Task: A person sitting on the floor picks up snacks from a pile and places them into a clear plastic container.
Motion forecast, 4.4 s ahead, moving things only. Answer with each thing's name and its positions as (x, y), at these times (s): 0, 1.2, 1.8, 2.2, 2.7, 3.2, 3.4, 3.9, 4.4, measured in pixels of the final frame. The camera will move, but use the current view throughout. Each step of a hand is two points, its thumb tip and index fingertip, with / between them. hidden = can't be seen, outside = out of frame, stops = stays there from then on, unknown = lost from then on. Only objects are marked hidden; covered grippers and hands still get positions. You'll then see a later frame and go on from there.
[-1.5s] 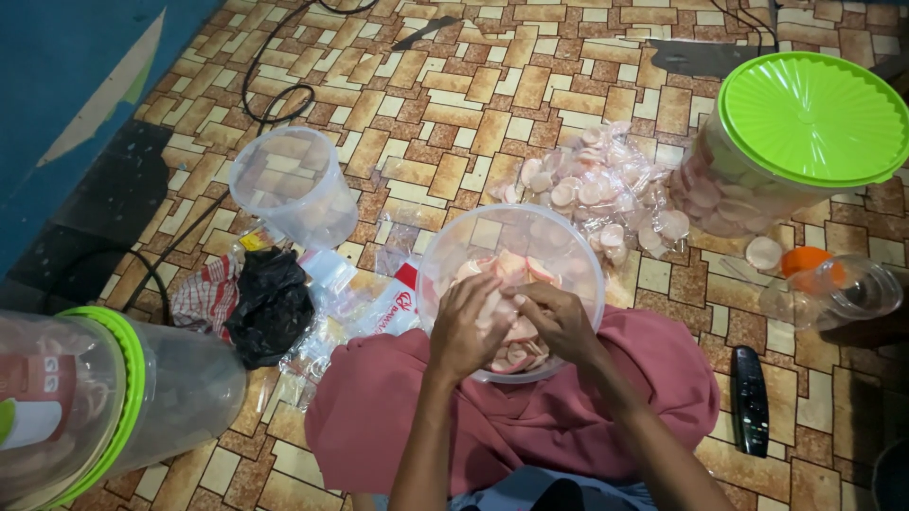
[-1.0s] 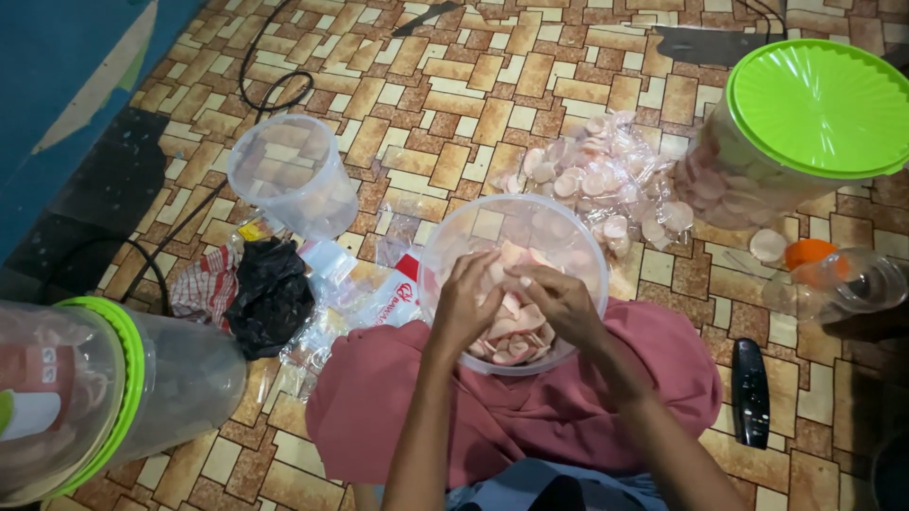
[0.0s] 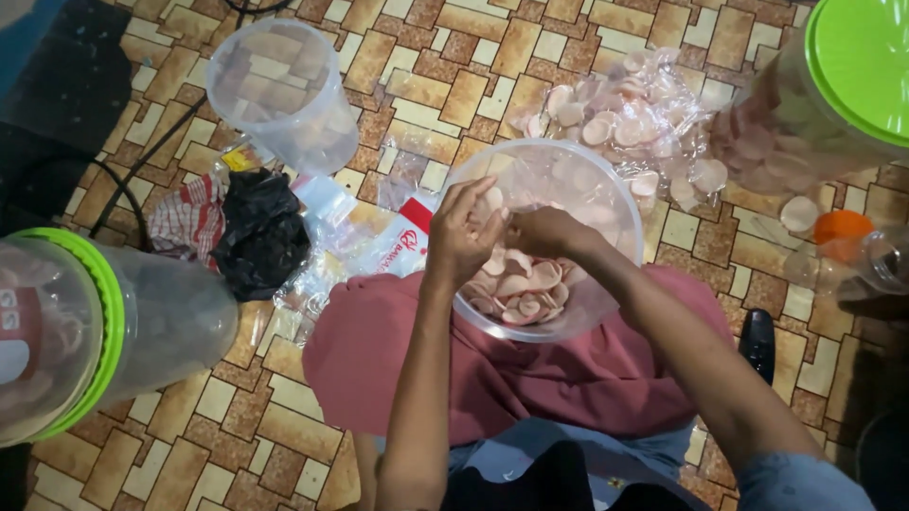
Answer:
left hand: (503, 212)/(496, 180) (505, 224)/(494, 192) (506, 224)/(494, 191) (504, 223)/(493, 193) (508, 220)/(497, 189) (505, 222)/(497, 189) (506, 224)/(496, 190) stops
right hand: (508, 241)/(514, 235) (524, 293)/(511, 282) (525, 253)/(516, 246) (530, 238)/(528, 235) (539, 285)/(529, 260) (543, 297)/(529, 270) (542, 291)/(532, 266) (525, 243)/(536, 230) (527, 257)/(526, 256)

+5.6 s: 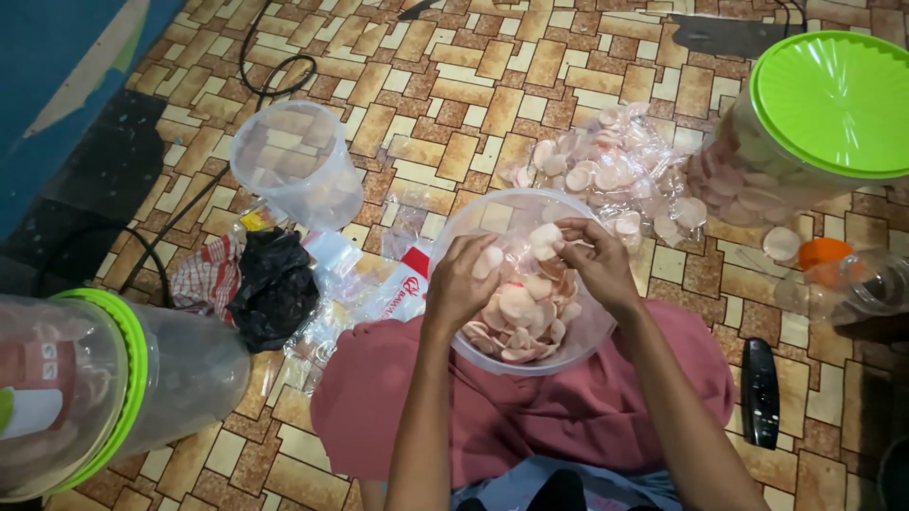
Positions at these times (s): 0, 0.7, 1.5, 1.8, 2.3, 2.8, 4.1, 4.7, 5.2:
small clear plastic bag of crackers: (511, 255) (514, 262) (519, 278) (513, 292) (508, 288) (514, 281) (516, 296) stops
left hand: (499, 272)/(496, 237) (509, 280)/(508, 246) (525, 298)/(525, 250) (512, 278)/(518, 264) (502, 264)/(506, 258) (500, 267)/(504, 257) (509, 288)/(511, 282) stops
right hand: (561, 245)/(562, 224) (549, 259)/(548, 241) (543, 273)/(538, 260) (537, 282)/(530, 270) (528, 303)/(520, 269) (534, 275)/(530, 264) (525, 287)/(527, 270) (529, 282)/(530, 273) (527, 286)/(530, 279)

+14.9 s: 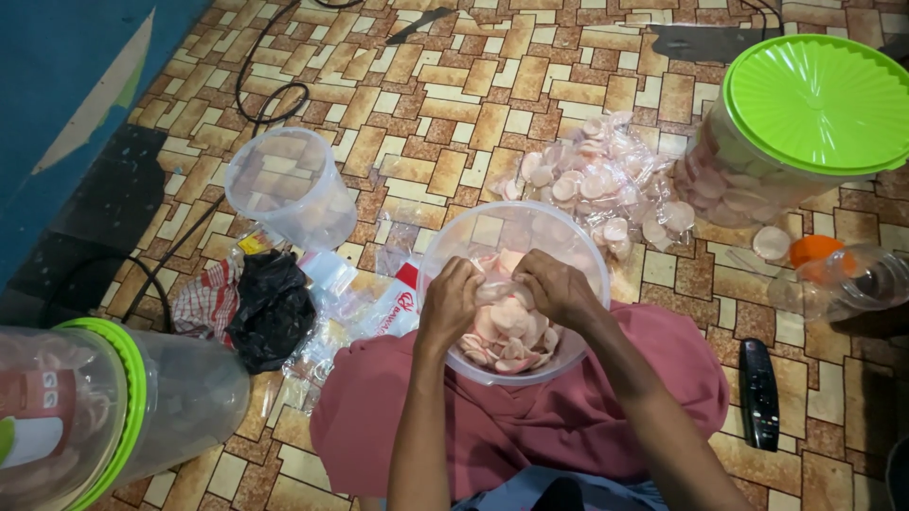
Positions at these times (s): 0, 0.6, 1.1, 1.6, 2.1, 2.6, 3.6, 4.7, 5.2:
left hand: (481, 277)/(475, 285) (493, 291)/(493, 282) (488, 295)/(485, 294) (481, 289)/(489, 282) (478, 284)/(480, 285) (479, 281)/(477, 282) (489, 296)/(487, 291) stops
right hand: (518, 276)/(520, 276) (515, 286)/(515, 283) (514, 289)/(512, 286) (517, 284)/(511, 280) (517, 287)/(518, 283) (519, 282)/(518, 279) (517, 293)/(517, 288) (507, 298)/(511, 291) (509, 296)/(512, 290)

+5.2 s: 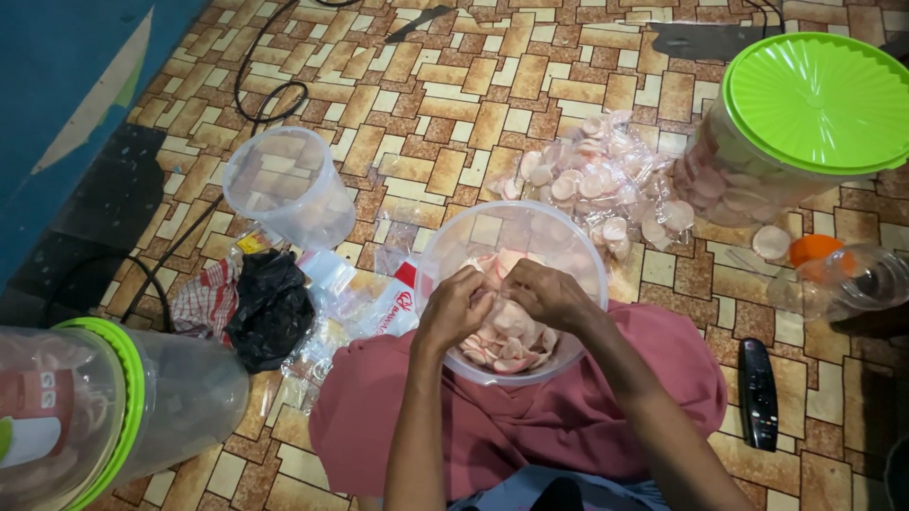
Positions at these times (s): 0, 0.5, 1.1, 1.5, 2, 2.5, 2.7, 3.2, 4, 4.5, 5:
right hand: (509, 296)/(512, 289) (511, 294)/(514, 291) (509, 297)/(513, 293) (509, 302)/(515, 297) (516, 288)/(517, 286) (520, 278)/(516, 273) (521, 279)/(518, 275) (522, 275)/(522, 273) (526, 277)/(521, 272) (515, 285)/(512, 277) (517, 284)/(517, 284)

